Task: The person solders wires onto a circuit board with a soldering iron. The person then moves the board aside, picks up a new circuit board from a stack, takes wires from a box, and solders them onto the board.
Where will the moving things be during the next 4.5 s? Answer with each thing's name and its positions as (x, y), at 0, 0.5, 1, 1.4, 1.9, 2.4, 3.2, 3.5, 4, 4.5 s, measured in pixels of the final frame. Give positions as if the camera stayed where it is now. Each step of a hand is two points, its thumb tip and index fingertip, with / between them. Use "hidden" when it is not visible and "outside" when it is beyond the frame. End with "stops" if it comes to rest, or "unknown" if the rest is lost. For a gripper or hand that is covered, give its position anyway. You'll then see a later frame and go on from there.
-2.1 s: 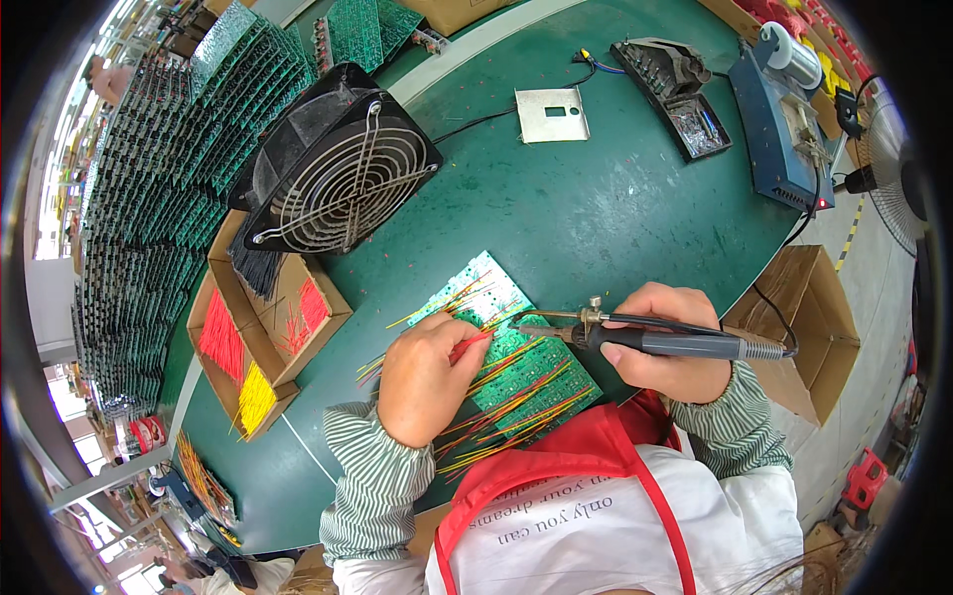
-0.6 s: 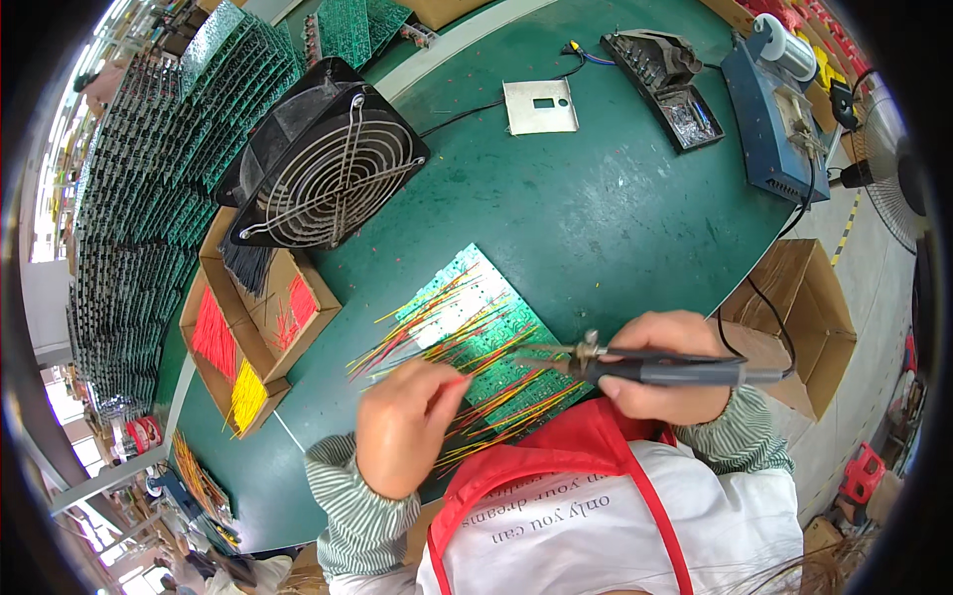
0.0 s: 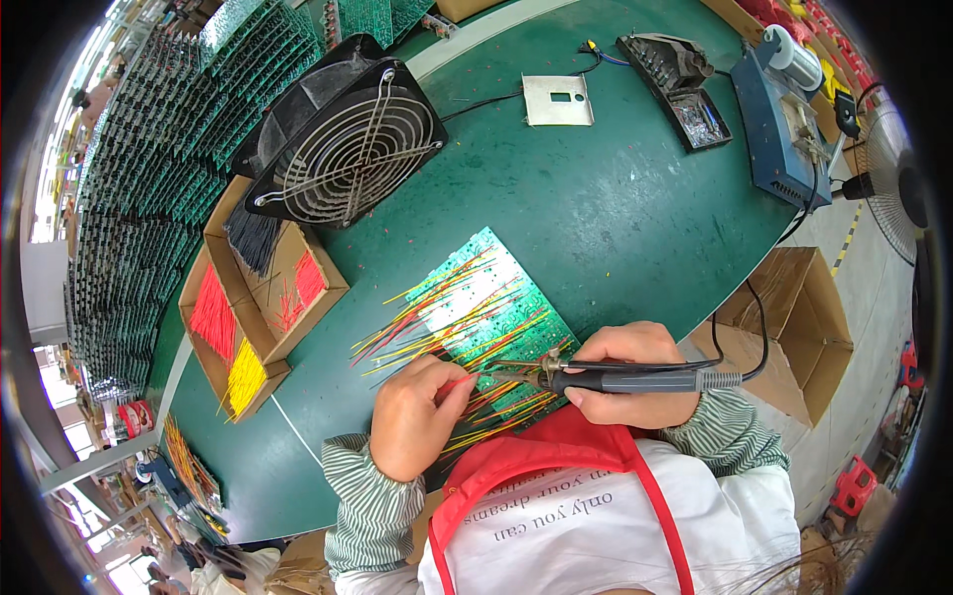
grey soldering iron: (647, 370) (641, 375) (639, 369) (651, 364) (669, 358) (664, 355) (659, 343) (657, 350) (702, 349) (692, 368)
small bunch of red wires: (451, 387) (441, 380) (473, 375) (473, 374) (500, 355) hidden hidden hidden (507, 335) (508, 340)
left hand: (468, 384)/(460, 381) (458, 378)/(448, 375) (488, 370)/(480, 367) (483, 370)/(476, 367) (507, 358)/(497, 353) unknown

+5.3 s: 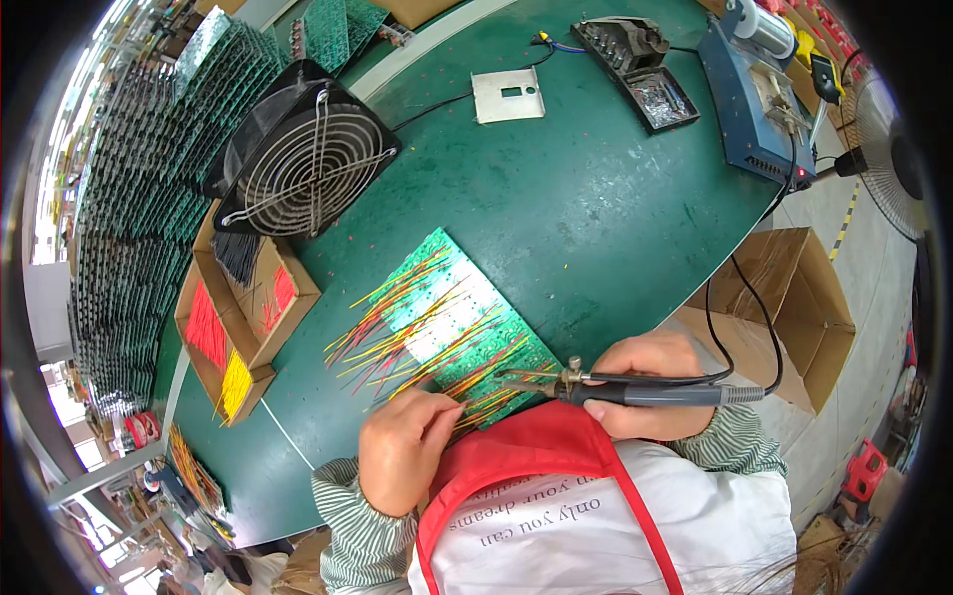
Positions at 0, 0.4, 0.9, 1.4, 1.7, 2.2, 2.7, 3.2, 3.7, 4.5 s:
grey soldering iron: (637, 393) (603, 405) (604, 402) (624, 392) (621, 390) (636, 387) (649, 379) (659, 374) (672, 369) (675, 362)
left hand: (453, 409)/(448, 401) (453, 409)/(446, 406) (455, 410)/(447, 407) (470, 398)/(464, 395) (477, 390)/(471, 388) (461, 393)/(457, 385) (493, 376)/(484, 373) (486, 377)/(481, 373) (513, 360)/(505, 356) (497, 348)/(489, 346)
right hand: (593, 405)/(602, 383) (563, 419)/(569, 401) (563, 416)/(570, 397) (585, 404)/(596, 384) (582, 402)/(591, 382) (596, 398)/(606, 377) (609, 389)/(620, 370) (618, 386)/(627, 365) (634, 375)/(644, 358) (634, 368)/(645, 348)

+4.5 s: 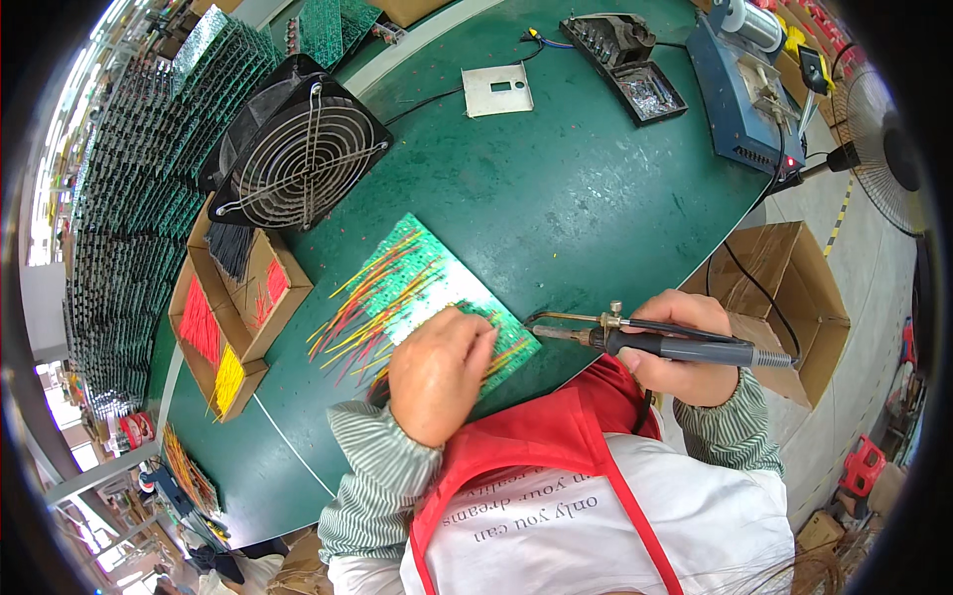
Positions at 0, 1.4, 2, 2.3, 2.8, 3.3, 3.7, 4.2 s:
grey soldering iron: (667, 347) (593, 385) (600, 337) (603, 327) (595, 322) (608, 339) (629, 369) (609, 378)
green circuit board with wires: (436, 308) (417, 300) stops
few short red wires: hidden hidden hidden (279, 272) (266, 269) (261, 282) (428, 388) (449, 385)
left hand: (488, 336)/(480, 335) (444, 402)/(440, 396) (267, 301)/(263, 296) (281, 263)/(274, 260) (272, 266)/(271, 268) (269, 279)/(269, 283) (426, 390)/(415, 388) (456, 388)/(446, 388)
right hand: (626, 353)/(637, 333) (550, 399)/(558, 377) (564, 353)/(568, 327) (562, 340)/(569, 318) (556, 337)/(564, 314) (571, 353)/(576, 330) (582, 378)/(593, 357) (567, 392)/(579, 372)

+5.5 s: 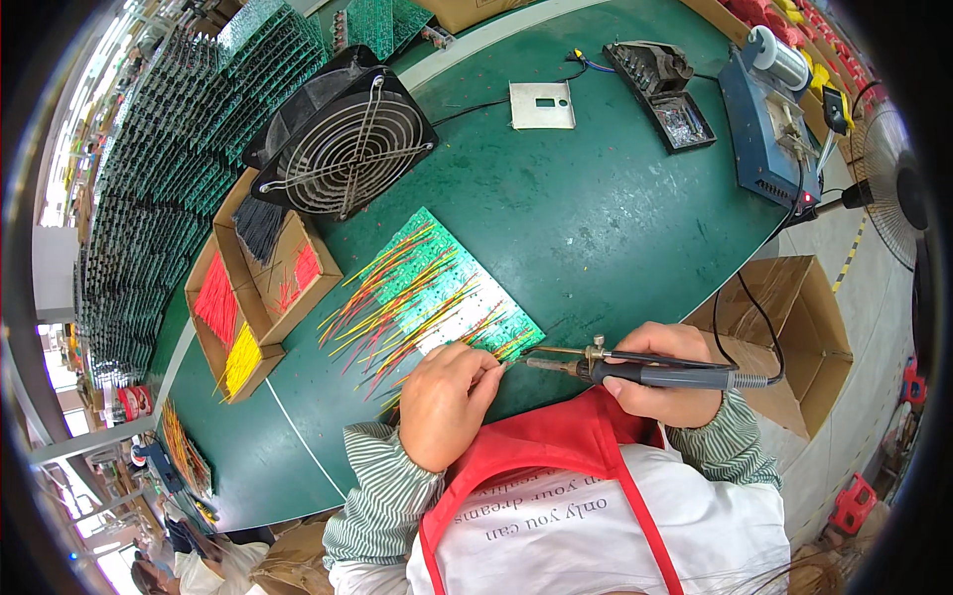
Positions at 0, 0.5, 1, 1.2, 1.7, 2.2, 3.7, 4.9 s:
grey soldering iron: (652, 373) (659, 369) (672, 360) (668, 358) (672, 333) (668, 298) (610, 261) (638, 227)
green circuit board with wires: (447, 297) (447, 297) (447, 297) (447, 297) (447, 297) (462, 327) (174, 452) (174, 452)
left hand: (497, 371)/(489, 371) (493, 371)/(485, 370) (519, 353)/(512, 352) (519, 354)/(513, 352) (466, 331)/(458, 319) (403, 301)/(384, 285) (176, 362)/(178, 352) (247, 81)/(260, 93)
right hand: (611, 382)/(622, 366) (619, 377)/(631, 359) (634, 370)/(642, 350) (632, 368)/(640, 351) (636, 340)/(647, 319) (651, 301)/(659, 288) (586, 263)/(596, 252) (609, 226)/(618, 216)

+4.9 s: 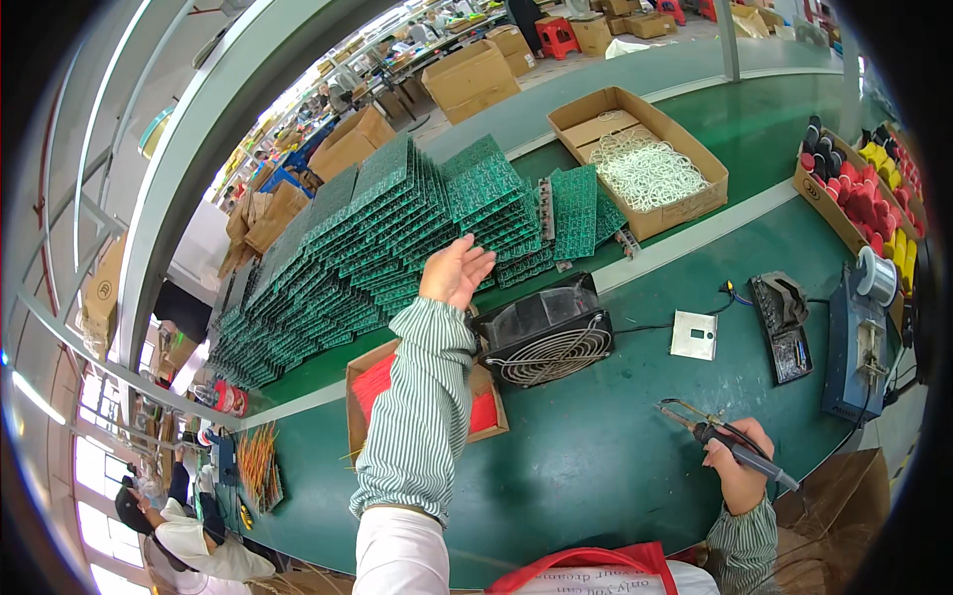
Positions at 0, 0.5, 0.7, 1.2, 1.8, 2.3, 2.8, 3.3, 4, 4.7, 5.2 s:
grey soldering iron: (733, 448) (734, 447) (734, 446) (734, 446) (732, 436) (732, 423) (730, 421) (734, 421) (736, 421) (735, 436) (747, 441)
batch of green circuit boards: (484, 184) (484, 184) (489, 181) (490, 177) (499, 172) (499, 166) (492, 167) (494, 163) (510, 161) (486, 148) (511, 300)
left hand: (469, 232)/(471, 241) (470, 225)/(466, 234) (470, 219)/(466, 231) (464, 200)/(465, 221) (471, 180)/(469, 193) (478, 183)/(476, 199) (474, 182)/(479, 191) (470, 172)/(480, 185) (490, 173)/(490, 181) (459, 166)/(470, 163) (427, 385)/(475, 338)

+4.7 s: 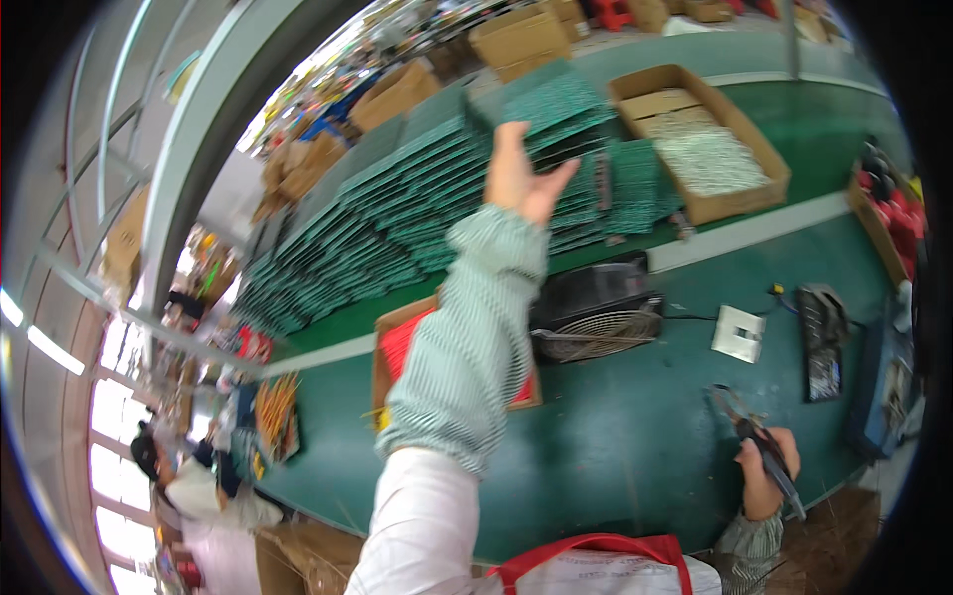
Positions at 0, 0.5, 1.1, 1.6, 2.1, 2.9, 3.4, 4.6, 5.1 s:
grey soldering iron: (762, 449) (772, 457) (754, 475) (710, 480) (703, 476) (706, 470) (722, 472) (714, 453) (709, 450)
batch of green circuit boards: (551, 107) (569, 267) (613, 463) (625, 477) stops
left hand: (522, 122)/(533, 121) (478, 359)/(532, 309) (568, 519)/(572, 483) (576, 520)/(563, 474) (602, 522)/(579, 458) (491, 345)/(485, 341) (459, 327)/(455, 321) (425, 337)/(428, 336) (424, 336)/(426, 333)
right hand: (750, 444)/(759, 437) (754, 443)/(762, 438) (739, 466)/(749, 456) (691, 473)/(708, 451) (687, 469)/(703, 443) (687, 473)/(708, 445) (702, 478)/(726, 445) (700, 457)/(716, 431) (696, 455)/(712, 430)

